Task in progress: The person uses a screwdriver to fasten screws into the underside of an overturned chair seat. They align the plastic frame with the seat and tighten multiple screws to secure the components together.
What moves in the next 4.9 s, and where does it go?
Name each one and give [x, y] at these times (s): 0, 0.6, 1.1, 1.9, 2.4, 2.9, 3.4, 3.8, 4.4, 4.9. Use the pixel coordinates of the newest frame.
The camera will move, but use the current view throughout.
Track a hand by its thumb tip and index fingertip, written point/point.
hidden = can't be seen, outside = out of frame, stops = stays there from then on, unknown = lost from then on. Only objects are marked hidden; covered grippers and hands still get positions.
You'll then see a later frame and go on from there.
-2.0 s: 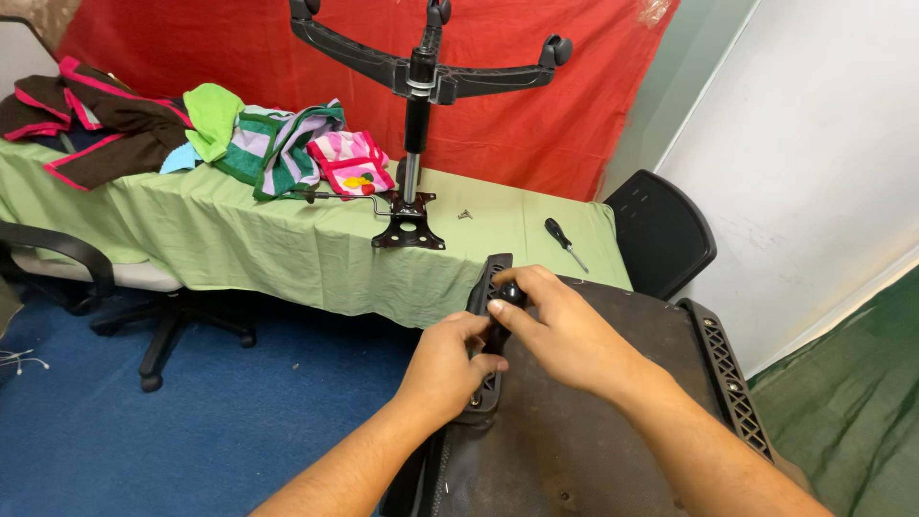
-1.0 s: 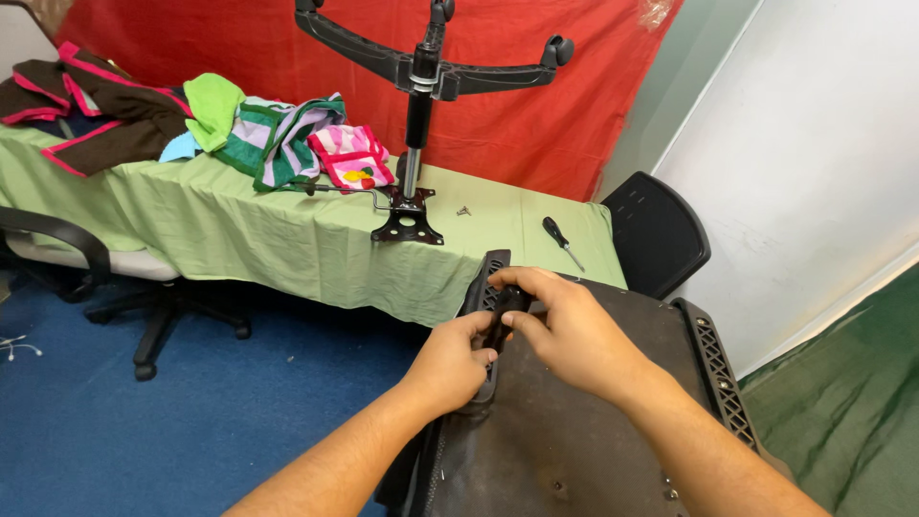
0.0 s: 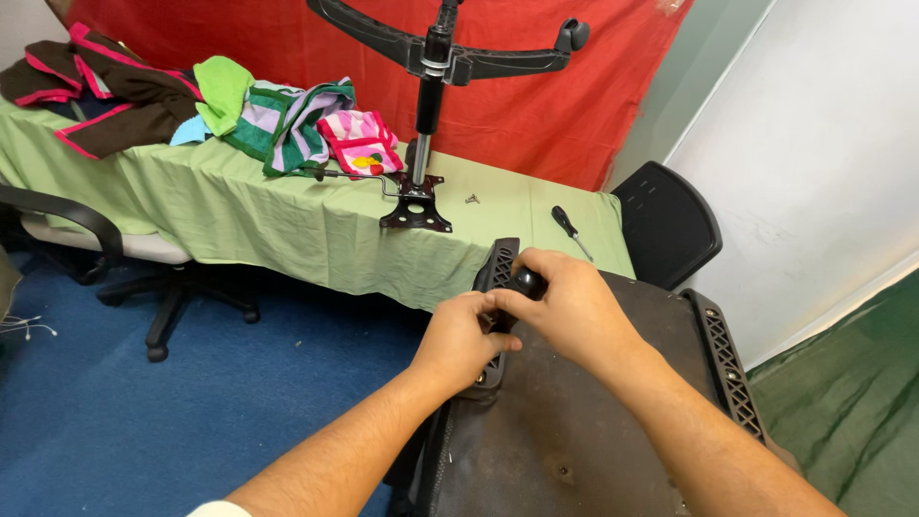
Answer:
left hand: [513, 345]/[504, 320] [507, 342]/[510, 306] [507, 335]/[514, 307] [515, 357]/[512, 320] [511, 339]/[520, 320] [507, 350]/[518, 329] [512, 340]/[523, 327] [519, 354]/[508, 329] [520, 347]/[526, 333] [519, 340]/[509, 325]
right hand: [495, 300]/[520, 286] [505, 293]/[529, 273] [517, 301]/[507, 258] [539, 333]/[497, 319] [504, 303]/[512, 275] [492, 304]/[514, 273] [503, 299]/[488, 250] [491, 292]/[512, 267] [514, 312]/[514, 284] [504, 302]/[513, 279]

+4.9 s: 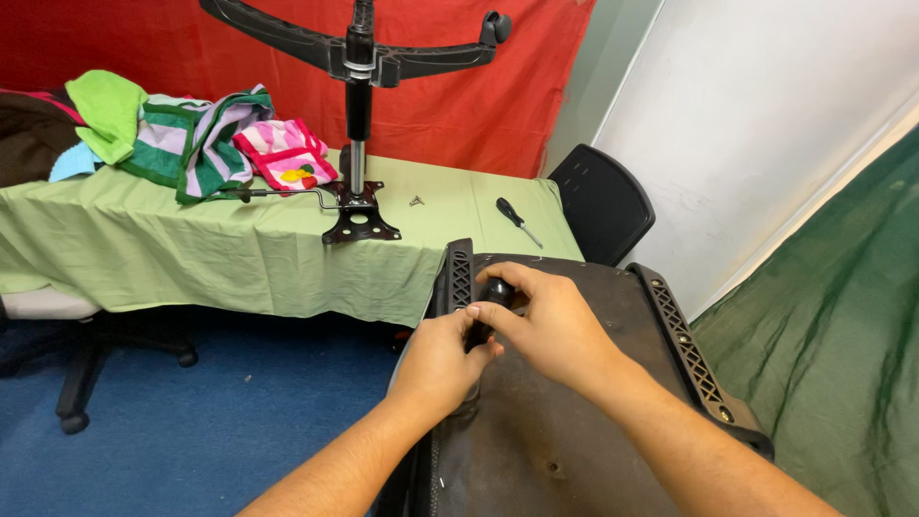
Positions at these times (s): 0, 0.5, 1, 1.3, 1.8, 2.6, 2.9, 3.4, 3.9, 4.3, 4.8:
large black-handled screwdriver: [485, 319] [481, 316] [476, 318] [473, 316] [479, 313] [484, 316] [486, 313] [488, 314] [571, 334] [661, 445] [688, 421]
left hand: [497, 347]/[485, 333] [491, 351]/[492, 335] [492, 344]/[482, 334] [489, 344]/[481, 338] [490, 333]/[479, 327] [489, 352]/[482, 328] [496, 345]/[491, 329] [493, 353]/[494, 334] [455, 374]/[450, 343] [470, 371]/[453, 338] [491, 364]/[452, 318]
right hand: [479, 313]/[483, 287] [477, 313]/[473, 285] [467, 312]/[456, 286] [471, 308]/[461, 279] [469, 299]/[470, 274] [486, 315]/[481, 278] [487, 310]/[486, 279] [491, 301]/[483, 263] [567, 286]/[575, 266] [621, 379]/[622, 380] [665, 412]/[659, 403]

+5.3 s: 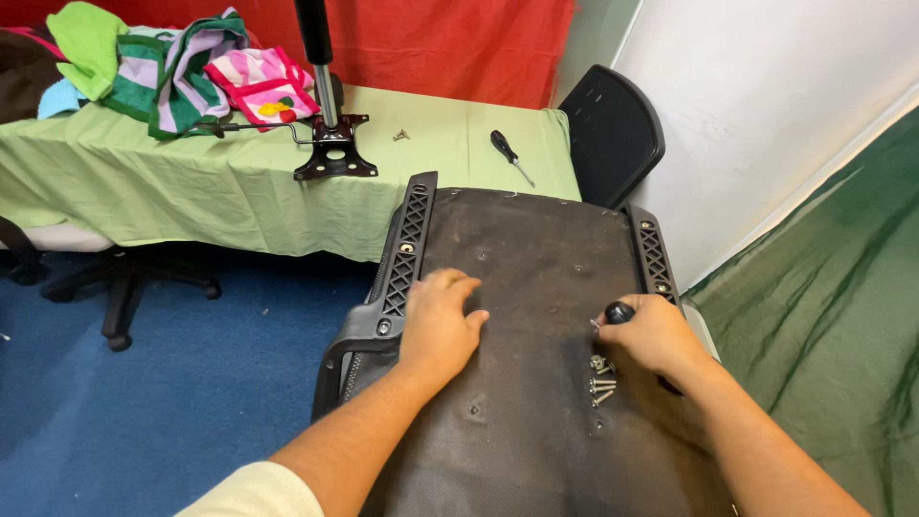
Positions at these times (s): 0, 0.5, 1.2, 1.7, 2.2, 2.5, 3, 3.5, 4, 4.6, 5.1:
large black-handled screwdriver: [649, 356] [618, 342] [678, 406] [634, 397] [632, 401] [639, 380] [599, 323] [519, 257] [502, 240] [505, 225] [509, 222]
short metal screw: [595, 325] [558, 284] [592, 342] [592, 342] [592, 342] hidden hidden hidden hidden hidden hidden
long metal screw: [603, 383] [603, 383] [603, 383] [583, 365] [568, 355] [549, 328] [526, 280] [469, 245] [446, 208] [448, 189] [453, 186]
left hand: [484, 315]/[473, 280] [537, 291]/[541, 281] [581, 388]/[575, 373] [575, 371]/[573, 366] [557, 349]/[550, 350] [538, 324]/[533, 325] [529, 283]/[526, 286] [471, 243]/[462, 226] [407, 190]/[393, 189] [438, 181]/[440, 205] [436, 187]/[445, 208]
right hand: [601, 332]/[602, 325] [568, 285]/[565, 277] [620, 362]/[619, 352] [590, 379]/[599, 370] [583, 394]/[602, 374] [581, 362]/[606, 370] [534, 282]/[532, 274] [472, 246]/[477, 236] [453, 208]/[451, 200] [458, 198]/[465, 194] [463, 191]/[468, 190]

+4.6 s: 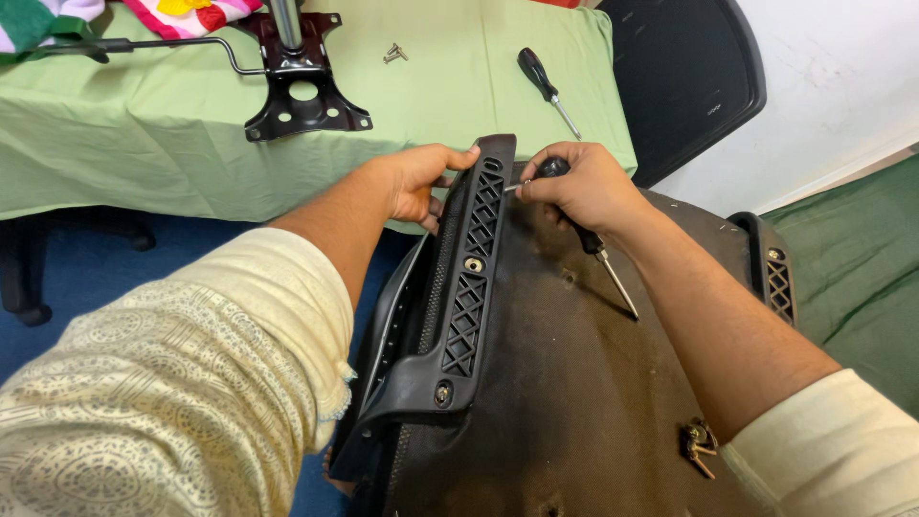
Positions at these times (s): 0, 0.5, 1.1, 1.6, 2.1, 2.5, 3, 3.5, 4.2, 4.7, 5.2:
large black-handled screwdriver: [589, 238] [593, 233] [567, 217] [564, 214] [571, 215] [578, 215] [567, 226] [615, 250] [583, 189] [556, 82] [538, 85]
long metal screw: [513, 188] [517, 181] [495, 169] [488, 172] [493, 169] [486, 170] [493, 168] [475, 175] stops
left hand: [475, 148]/[470, 174] [474, 158]/[476, 176] [460, 170]/[464, 180] [463, 173]/[463, 178] [476, 167]/[473, 156] [476, 167]/[477, 154] [492, 173]/[485, 173] [466, 176]/[471, 168] [482, 172]/[472, 168] stops
right hand: [520, 194]/[529, 187] [526, 182]/[532, 178] [509, 154]/[506, 158] [499, 155]/[500, 162] [499, 166]/[503, 170] [498, 168]/[502, 171] [498, 157]/[511, 170] [546, 161]/[558, 182] [605, 91]/[607, 89] [620, 6]/outside [583, 10]/outside

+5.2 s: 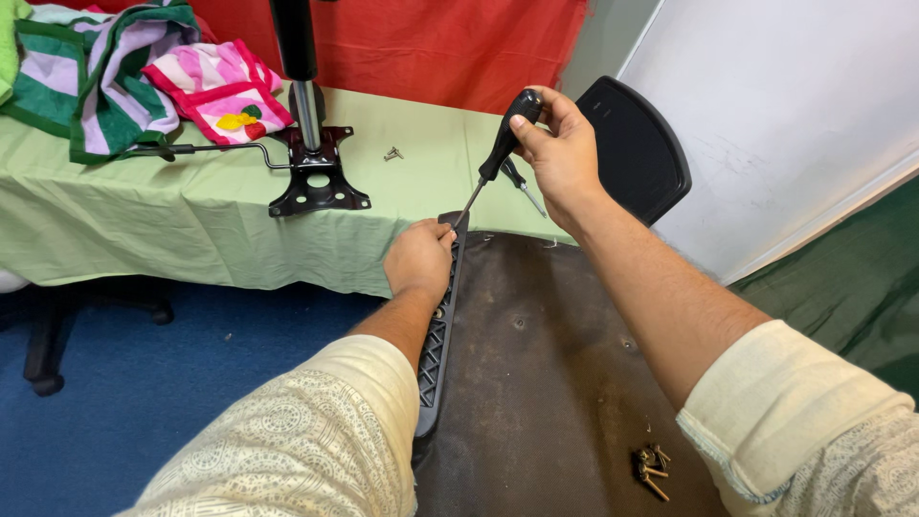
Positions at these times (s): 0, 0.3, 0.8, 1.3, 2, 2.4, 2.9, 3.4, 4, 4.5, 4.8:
right hand: [515, 118]/[522, 93] [514, 118]/[520, 93] [511, 119]/[518, 94] [513, 119]/[520, 95] [512, 123]/[521, 98] [499, 129]/[522, 84] [490, 131]/[495, 97] [488, 121]/[488, 87] [486, 135]/[480, 101] [482, 138]/[478, 106] [480, 126]/[499, 109]

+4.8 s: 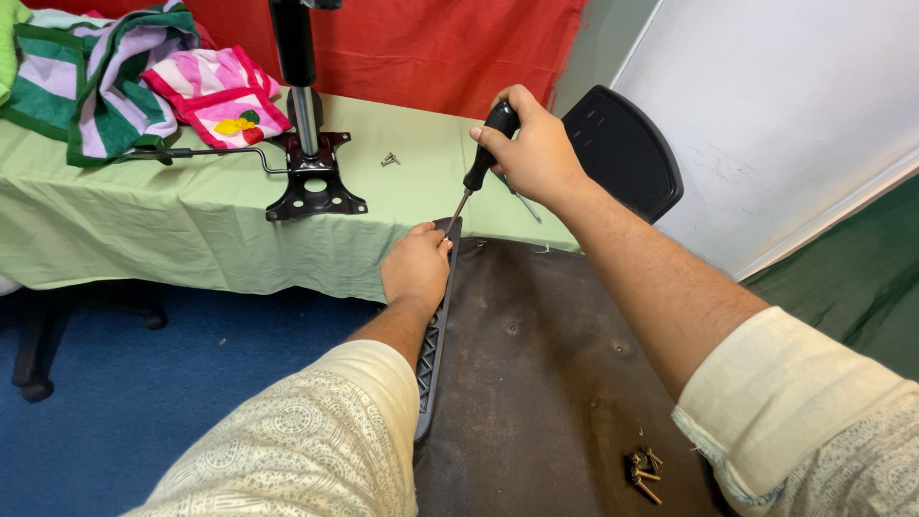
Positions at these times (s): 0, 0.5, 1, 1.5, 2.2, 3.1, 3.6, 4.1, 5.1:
large black-handled screwdriver: [475, 175] [476, 175] [466, 175] [466, 176] [467, 169] [473, 154] [470, 157] stops
left hand: [448, 242]/[443, 236] [447, 243]/[442, 237] [447, 243]/[440, 235] [447, 244]/[440, 236] [446, 243]/[439, 236] [479, 164]/[474, 156] [488, 175]/[474, 155] [478, 170]/[472, 143] [474, 178]/[461, 160]
right hand: [475, 132]/[495, 116] [478, 129]/[497, 101] [471, 149]/[471, 100] [467, 147]/[471, 113] [464, 128]/[482, 108] [466, 116]/[479, 58] [461, 127]/[494, 127] [465, 137]/[482, 117] [485, 128]/[463, 90]

